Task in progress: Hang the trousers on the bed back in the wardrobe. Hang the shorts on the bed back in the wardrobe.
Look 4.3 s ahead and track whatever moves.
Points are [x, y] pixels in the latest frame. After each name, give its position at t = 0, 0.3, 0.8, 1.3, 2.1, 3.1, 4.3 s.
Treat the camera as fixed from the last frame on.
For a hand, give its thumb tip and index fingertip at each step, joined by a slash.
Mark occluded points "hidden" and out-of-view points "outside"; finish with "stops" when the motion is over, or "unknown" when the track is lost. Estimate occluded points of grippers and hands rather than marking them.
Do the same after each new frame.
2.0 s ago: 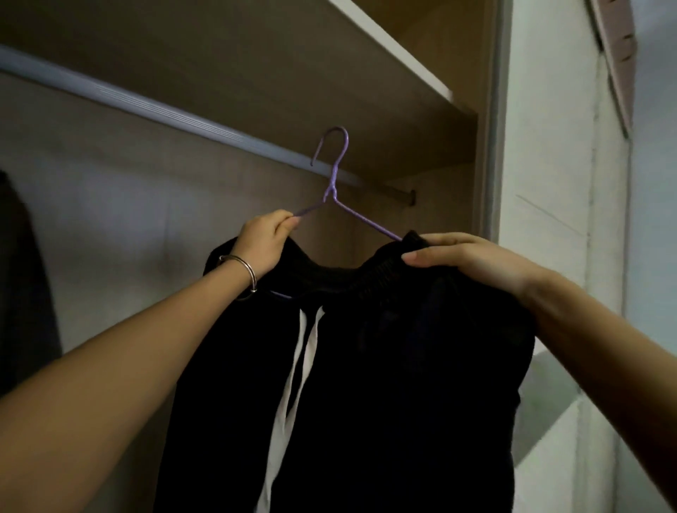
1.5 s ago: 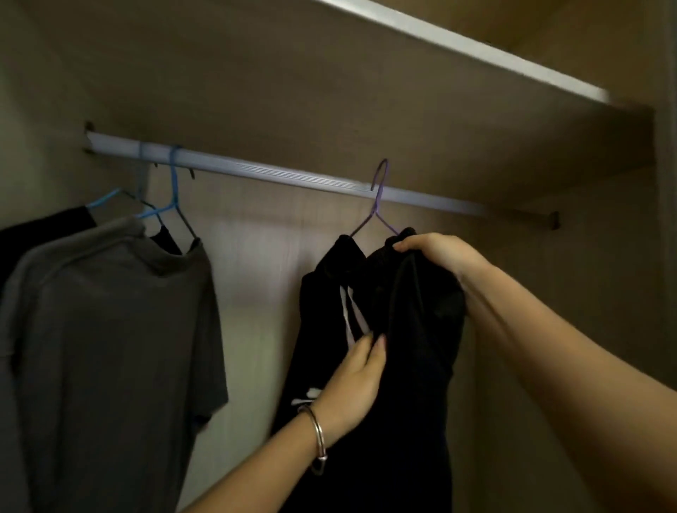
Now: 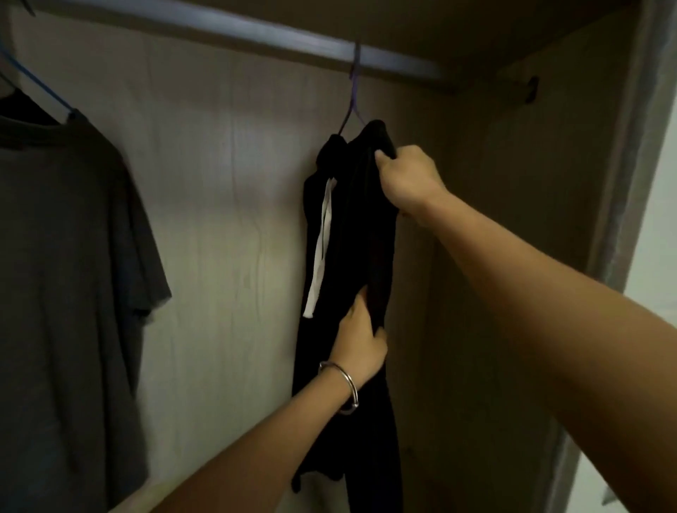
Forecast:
black drawstring trousers on purple hanger: [347, 307] [360, 304] [368, 302] [386, 287] [374, 308] [369, 361] [369, 361]
left hand: [385, 324]/[371, 280] [390, 332]/[381, 281] [355, 386]/[351, 393] [384, 359]/[378, 347] [395, 463]/[383, 456] outside unknown
right hand: [374, 147]/[375, 171] [412, 154]/[411, 163] [388, 263]/[388, 253] [413, 240]/[412, 233] [406, 365]/[410, 349] outside unknown

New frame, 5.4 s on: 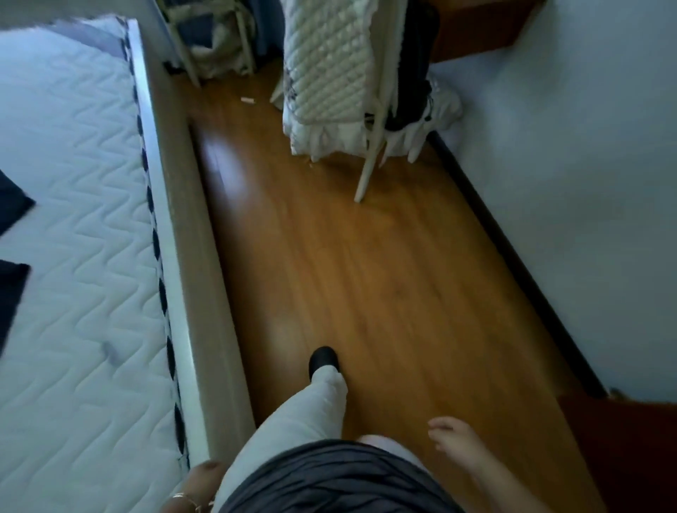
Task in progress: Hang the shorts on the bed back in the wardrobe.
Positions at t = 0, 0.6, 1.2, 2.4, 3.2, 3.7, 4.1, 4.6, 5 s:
navy printed shorts on purple hanger: [11, 254] [11, 254] [11, 254] [11, 254] outside outside outside outside outside
left hand: [229, 452]/[231, 458] [209, 298]/[215, 294] [165, 275]/[169, 273] outside outside outside outside outside unknown
right hand: [431, 431]/[427, 426] [360, 229]/[358, 234] [215, 128]/[214, 132] outside outside outside outside outside unknown

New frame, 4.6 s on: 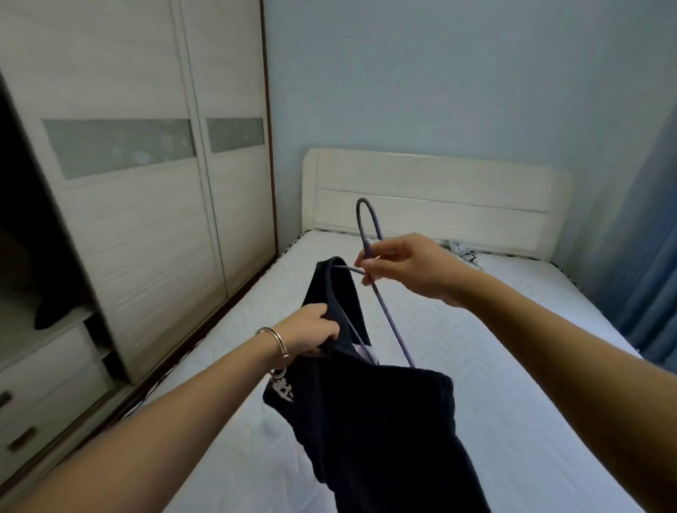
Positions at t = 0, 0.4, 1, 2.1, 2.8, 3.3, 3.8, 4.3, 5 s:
navy printed shorts on purple hanger: [376, 423] [253, 474] outside outside outside outside outside outside outside
left hand: [336, 330]/[341, 327] [270, 260]/[270, 258] outside outside outside outside outside outside outside
right hand: [360, 262]/[351, 267] [235, 227]/[247, 234] [103, 264]/[151, 243] outside outside outside outside outside outside

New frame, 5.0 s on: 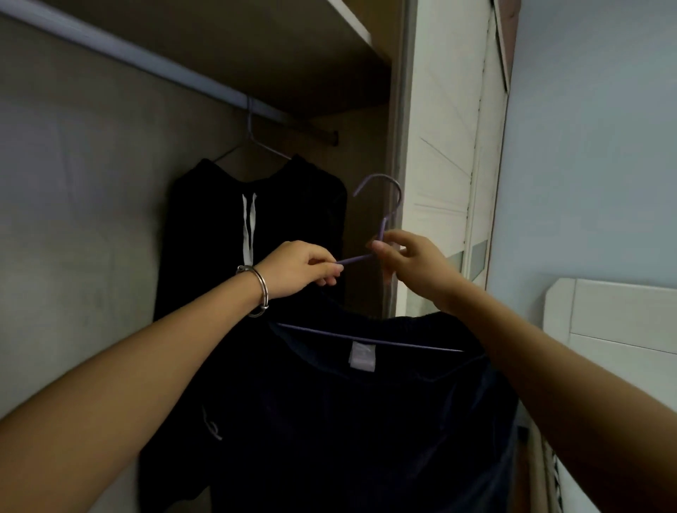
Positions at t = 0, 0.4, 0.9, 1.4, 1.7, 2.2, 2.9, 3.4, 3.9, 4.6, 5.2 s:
navy printed shorts on purple hanger: [354, 428] [321, 425] [270, 422] [276, 397] [280, 398] [254, 405] [224, 340] [239, 262] [250, 235] [257, 257] [269, 259]
left hand: [342, 262]/[346, 272] [246, 280]/[214, 318] [259, 279]/[256, 293] [224, 262]/[228, 278] [216, 260]/[222, 276] [179, 259]/[186, 276] [170, 191]/[178, 205] [207, 115]/[202, 118] [219, 114]/[222, 116] [239, 138]/[244, 142] [250, 145]/[255, 148]
right hand: [371, 239]/[364, 246] [317, 250]/[311, 259] [286, 252]/[277, 255] [355, 287]/[350, 282] [326, 270]/[322, 275] [280, 267]/[275, 275] [246, 246]/[242, 232] [259, 171]/[257, 185] [250, 136]/[255, 144] [278, 158]/[273, 162] [285, 167]/[284, 175]

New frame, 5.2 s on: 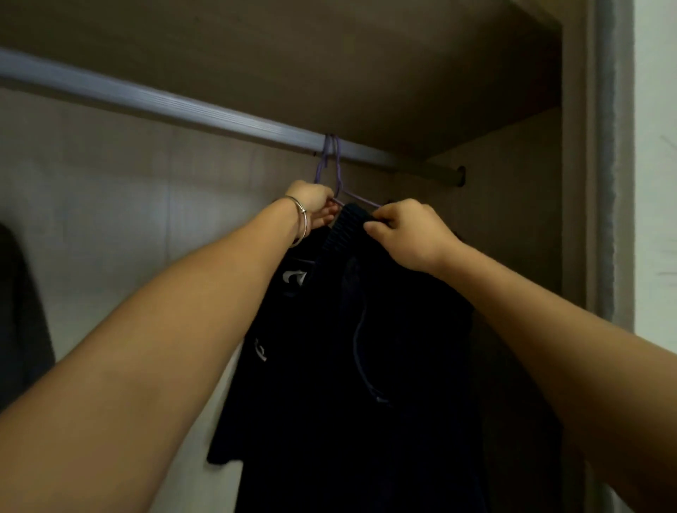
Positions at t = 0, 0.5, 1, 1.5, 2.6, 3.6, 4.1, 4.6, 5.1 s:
black drawstring trousers on purple hanger: [450, 307] [447, 316] [432, 341] [446, 360] [452, 406] hidden hidden hidden hidden
navy printed shorts on purple hanger: [344, 360] [338, 368] [343, 377] [384, 377] [428, 450] [86, 350] stops
grey T-shirt on blue hanger: [21, 317] [21, 317] [21, 317] [21, 317] [21, 317] outside outside outside outside
left hand: [329, 194]/[332, 197] [348, 190]/[347, 202] [347, 195]/[338, 208] [361, 199]/[342, 212] [410, 245]/[357, 245] unknown
right hand: [365, 218]/[367, 230] [379, 213]/[396, 209] [405, 215]/[406, 226] [408, 234]/[404, 237] [435, 211]/[444, 185] outside outside outside outside

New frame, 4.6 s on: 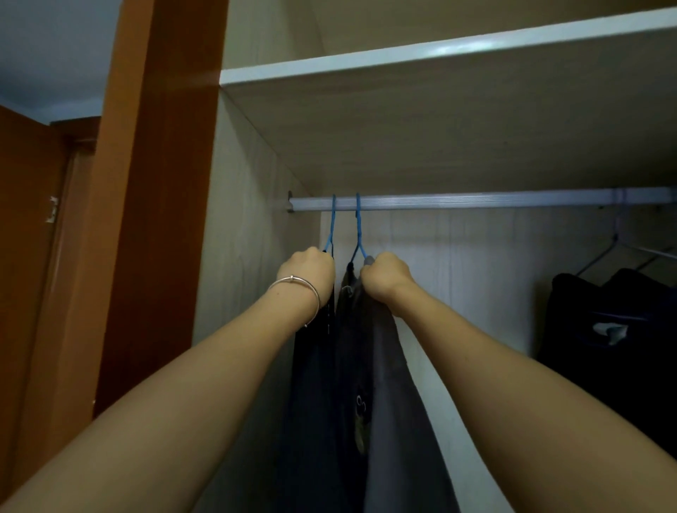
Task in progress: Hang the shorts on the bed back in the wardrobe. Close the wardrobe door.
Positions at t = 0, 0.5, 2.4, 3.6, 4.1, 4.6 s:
grey T-shirt on blue hanger: [391, 402] [371, 467] outside stops
black T-shirt on blue hanger: [312, 402] [303, 436] outside stops
left hand: [309, 269]/[313, 260] [322, 288]/[311, 275] unknown
right hand: [371, 263]/[367, 273] [364, 279]/[363, 289] unknown

